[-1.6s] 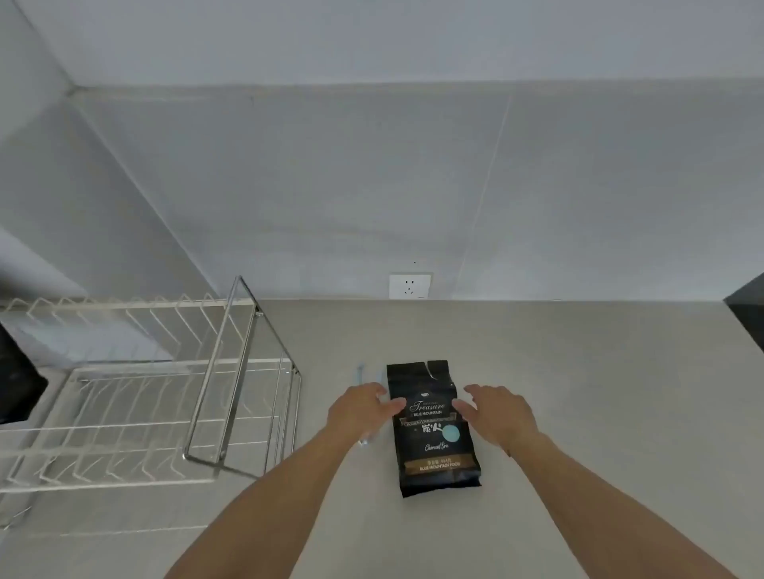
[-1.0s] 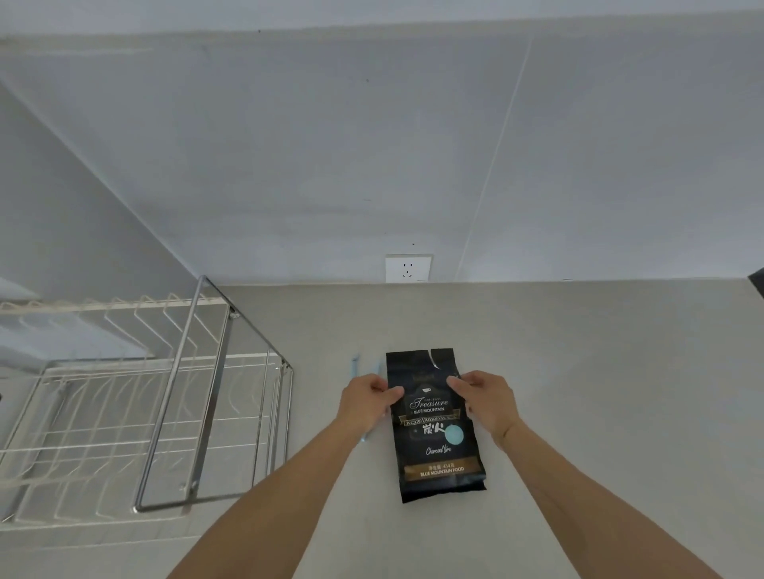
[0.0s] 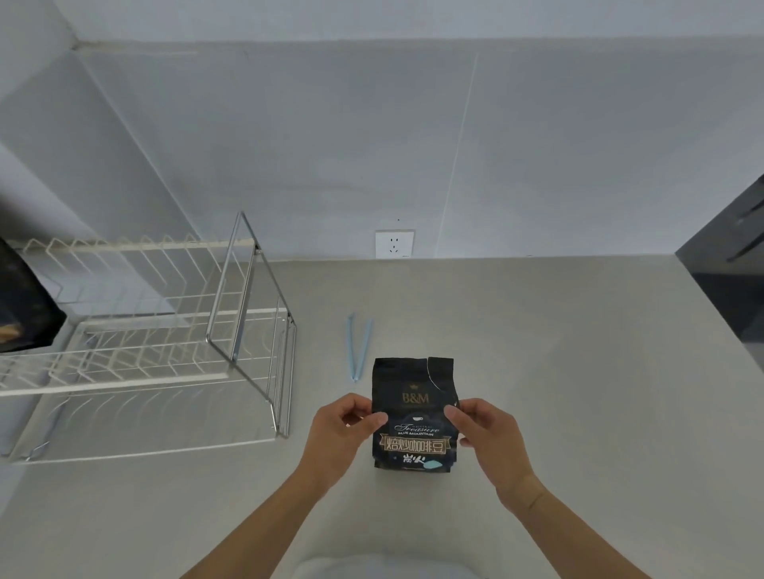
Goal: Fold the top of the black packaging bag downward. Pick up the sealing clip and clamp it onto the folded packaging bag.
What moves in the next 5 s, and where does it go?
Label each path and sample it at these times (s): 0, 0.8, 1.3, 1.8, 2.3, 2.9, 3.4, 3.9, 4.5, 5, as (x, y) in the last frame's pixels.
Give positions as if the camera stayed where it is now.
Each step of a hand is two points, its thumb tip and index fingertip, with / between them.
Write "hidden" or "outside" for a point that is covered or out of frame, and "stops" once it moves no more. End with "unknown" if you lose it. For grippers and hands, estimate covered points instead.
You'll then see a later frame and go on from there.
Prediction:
black coffee bag: (414, 415) (411, 455) (411, 464) (417, 468) (413, 468) (412, 464) (412, 464) (413, 464) (413, 464) (413, 471)
light blue sealing clip: (358, 347) (358, 347) (358, 347) (358, 347) (358, 347) (358, 347) (358, 347) (360, 351) (393, 410) (415, 451)
left hand: (381, 414)/(375, 418) (377, 441)/(383, 430) (395, 446)/(397, 436) (412, 439)/(401, 442) (414, 444)/(381, 443) (378, 462)/(375, 453) (356, 378)/(346, 361) (356, 368)/(351, 364) (356, 439)/(362, 427) (369, 459)/(369, 445)
right hand: (449, 409)/(448, 418) (443, 448)/(441, 436) (420, 453)/(419, 446) (423, 449)/(435, 452) (426, 456)/(454, 456) (433, 470)/(434, 461) (435, 472)/(438, 465) (434, 471)/(439, 464) (433, 467)/(436, 453) (439, 473)/(435, 453)

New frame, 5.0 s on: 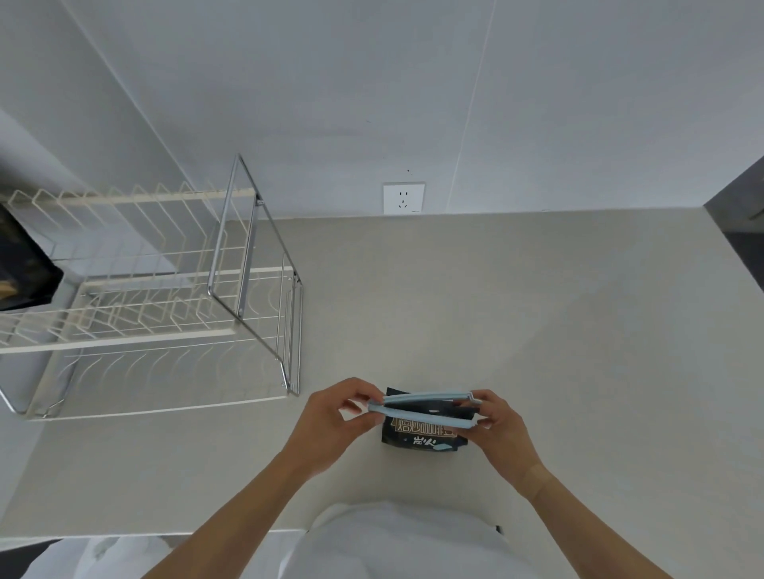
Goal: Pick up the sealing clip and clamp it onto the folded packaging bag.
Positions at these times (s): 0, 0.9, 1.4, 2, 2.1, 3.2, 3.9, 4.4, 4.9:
black coffee bag: (425, 426) (430, 427) (441, 428) (445, 428) (444, 428) (454, 429) (446, 426) (419, 418) (396, 422)
light blue sealing clip: (425, 408) (437, 409) (454, 408) (456, 412) (455, 411) (473, 412) (457, 413) (418, 405) (391, 407)
left hand: (381, 415)/(381, 401) (417, 423)/(420, 386) (444, 420)/(443, 395) (442, 421)/(442, 402) (442, 420)/(442, 402) (459, 404)/(458, 405) (450, 396)/(445, 403) (384, 410)/(385, 392) (389, 404)/(387, 393)
right hand: (452, 429)/(448, 409) (452, 430)/(454, 408) (464, 431)/(473, 396) (468, 423)/(476, 408) (468, 425)/(476, 408) (459, 418)/(463, 403) (449, 418)/(453, 406) (425, 405)/(422, 387) (402, 394)/(394, 398)

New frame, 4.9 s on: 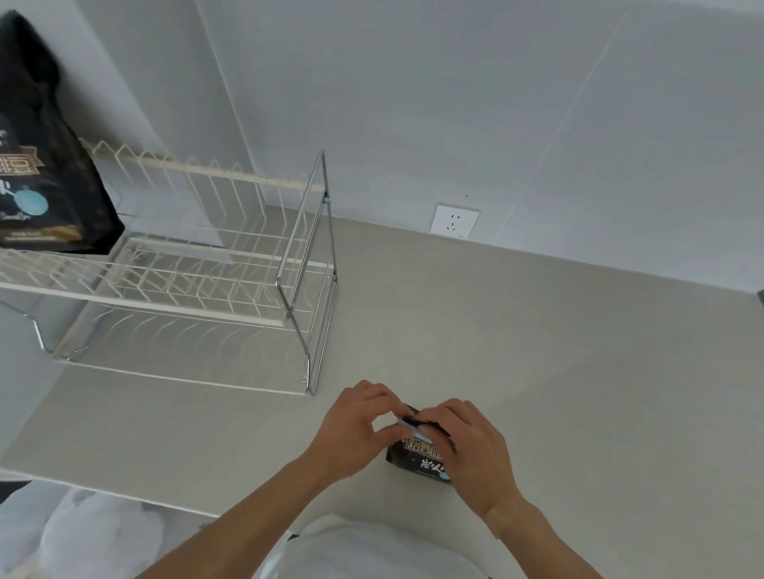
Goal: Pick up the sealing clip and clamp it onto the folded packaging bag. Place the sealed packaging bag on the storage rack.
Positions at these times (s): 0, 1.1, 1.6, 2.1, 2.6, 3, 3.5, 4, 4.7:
black coffee bag: (418, 450) (420, 445) (426, 445) (462, 459) (451, 455) (435, 446) (430, 447) (431, 445) (493, 387)
light blue sealing clip: (417, 433) (416, 437) (423, 437) (482, 456) (460, 448) (442, 441) (437, 443) (438, 439) (505, 372)
left hand: (411, 428)/(411, 416) (391, 434)/(395, 421) (405, 441)/(409, 415) (478, 445)/(475, 437) (467, 435)/(465, 435) (421, 472)/(430, 398) (396, 471)/(398, 410) (399, 467)/(398, 414) (442, 425)/(441, 359)
right hand: (428, 421)/(418, 423) (425, 441)/(427, 435) (434, 450)/(436, 425) (471, 463)/(480, 448) (467, 457)/(474, 452) (453, 498)/(476, 436) (441, 488)/(456, 440) (443, 489)/(460, 441) (515, 441)/(537, 387)

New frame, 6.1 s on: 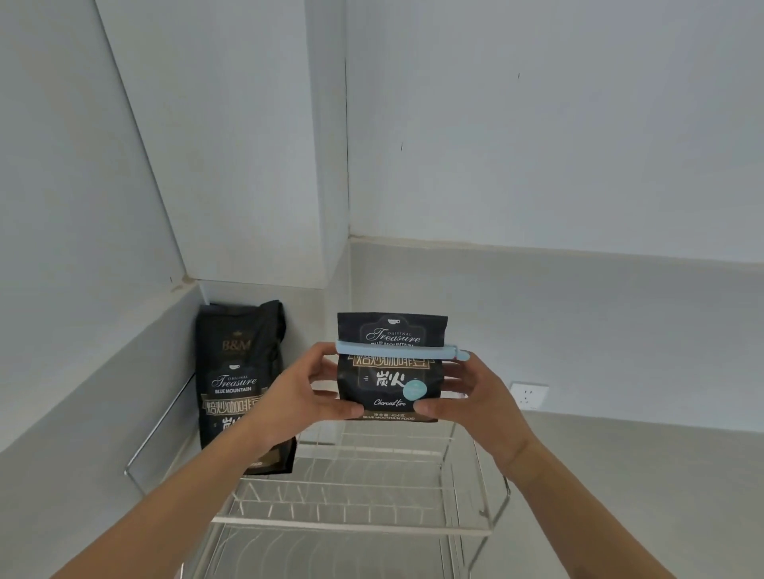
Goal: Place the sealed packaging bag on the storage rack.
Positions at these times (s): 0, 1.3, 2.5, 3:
black coffee bag: (390, 368) (376, 432) (391, 407) (392, 405)
light blue sealing clip: (400, 351) (381, 417) (395, 392) (399, 392)
left hand: (358, 415)/(354, 357) (359, 398)/(365, 382) (373, 368)/(377, 366) (373, 372)/(379, 364)
right hand: (418, 409)/(432, 360) (404, 454)/(402, 409) (416, 414)/(425, 385) (418, 410)/(423, 376)

